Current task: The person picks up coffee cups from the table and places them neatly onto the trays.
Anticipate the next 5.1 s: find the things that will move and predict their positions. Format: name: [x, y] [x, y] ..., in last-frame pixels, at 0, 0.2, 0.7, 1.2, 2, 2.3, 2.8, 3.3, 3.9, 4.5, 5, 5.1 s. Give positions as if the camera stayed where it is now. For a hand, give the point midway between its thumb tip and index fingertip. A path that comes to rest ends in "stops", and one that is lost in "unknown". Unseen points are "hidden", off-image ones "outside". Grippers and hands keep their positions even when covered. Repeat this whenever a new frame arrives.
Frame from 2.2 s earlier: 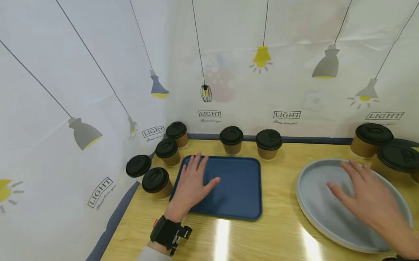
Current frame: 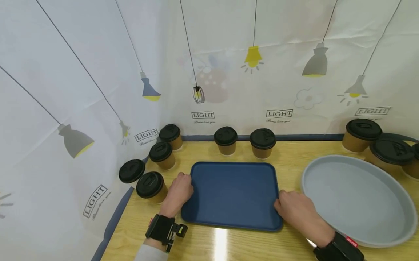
blue rectangular tray: [232, 195] [236, 196] [242, 197] stops
round gray tray: [359, 200] [363, 201] [368, 200] stops
wide brown coffee cup with black lid: [263, 143] [263, 143] [263, 143] [263, 143] [263, 143] [263, 143] [263, 143] [264, 143] [272, 158] [272, 168] stops
right hand: [278, 200] [282, 202] [287, 203] [285, 197] [271, 144] [266, 143] [263, 144] [261, 144] [268, 157] [271, 167] stops

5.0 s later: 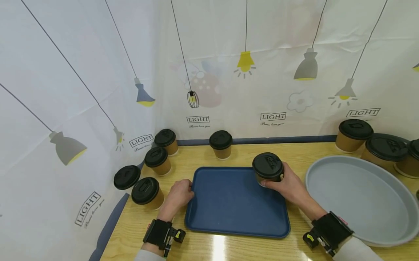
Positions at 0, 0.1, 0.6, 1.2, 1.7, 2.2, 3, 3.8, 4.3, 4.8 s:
brown coffee cup with black lid: [221, 144] [221, 144] [221, 144] [221, 144] [221, 144] [221, 144] [221, 144] [221, 144] [223, 152] [231, 167]
left hand: [194, 187] [194, 187] [193, 189] [193, 188] [192, 190] [204, 157] [219, 143] [222, 142] [227, 151] [231, 165]
right hand: [266, 169] [266, 168] [266, 171] [280, 186] stops

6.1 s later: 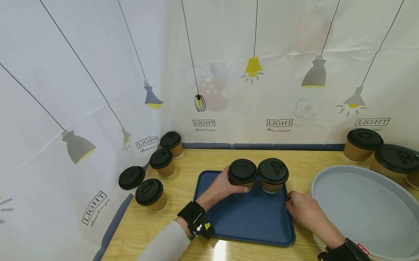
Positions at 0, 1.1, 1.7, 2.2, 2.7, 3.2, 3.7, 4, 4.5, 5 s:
brown coffee cup with black lid: [151, 194] [151, 194] [151, 194] [151, 194] [151, 194] [151, 195] [152, 195] [161, 191] [190, 180] [204, 175]
left hand: [245, 174] [208, 166] [170, 170] [152, 180] [152, 187] [151, 189] [157, 193] [168, 187] [194, 178] [207, 173]

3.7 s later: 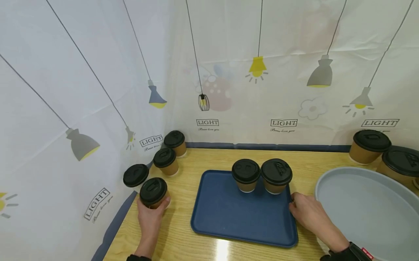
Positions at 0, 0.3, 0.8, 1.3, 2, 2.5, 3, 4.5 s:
brown coffee cup with black lid: [155, 194] [164, 190] [193, 179] [206, 175] [215, 175] stops
left hand: [160, 192] [171, 186] [197, 178] [210, 173] [217, 173] [217, 171] [208, 175] [138, 178]

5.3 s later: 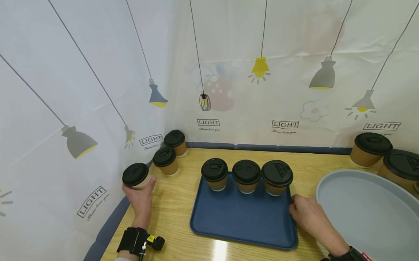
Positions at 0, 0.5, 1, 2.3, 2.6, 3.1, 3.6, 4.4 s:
white printed coffee cup with black lid: [138, 178] [138, 178] [140, 179] [218, 198] [240, 201] [263, 205] [270, 209] [275, 214]
left hand: [144, 174] [145, 175] [147, 175] [223, 193] [242, 196] [264, 201] [270, 205] [275, 211]

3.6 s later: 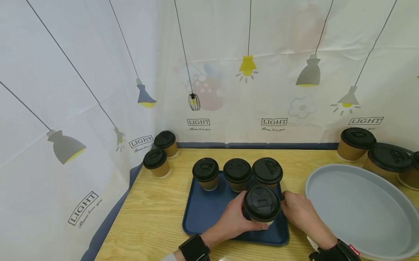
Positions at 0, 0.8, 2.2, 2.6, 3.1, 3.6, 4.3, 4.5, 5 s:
left hand: [261, 202] [265, 208] [193, 178] [164, 172] [149, 169] [157, 161] stops

